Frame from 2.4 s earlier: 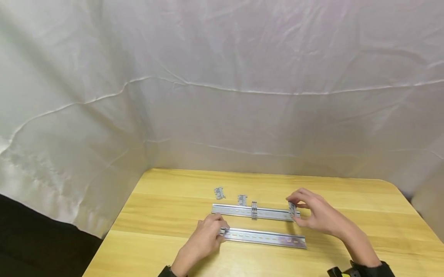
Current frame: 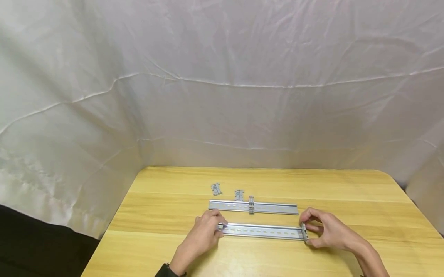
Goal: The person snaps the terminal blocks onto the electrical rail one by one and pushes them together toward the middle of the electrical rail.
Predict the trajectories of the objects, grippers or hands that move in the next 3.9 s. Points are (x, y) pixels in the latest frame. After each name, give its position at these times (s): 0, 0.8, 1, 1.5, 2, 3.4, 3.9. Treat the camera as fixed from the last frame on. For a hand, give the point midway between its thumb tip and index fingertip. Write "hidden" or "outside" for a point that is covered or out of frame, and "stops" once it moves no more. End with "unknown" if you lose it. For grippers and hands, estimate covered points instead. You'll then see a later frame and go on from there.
gray terminal block: (304, 232) (294, 231) (288, 230) (278, 230) (264, 230) (251, 229) (250, 229)
right hand: (305, 233) (296, 233) (290, 232) (279, 232) (265, 230) (252, 228) (248, 208)

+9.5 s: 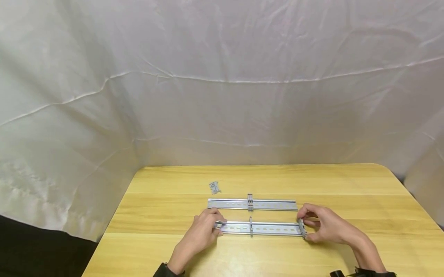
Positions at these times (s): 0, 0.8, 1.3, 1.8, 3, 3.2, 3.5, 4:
gray terminal block: (302, 228) (288, 228) (279, 228) (271, 227) (256, 226) stops
right hand: (304, 230) (290, 229) (280, 228) (271, 228) (256, 227) stops

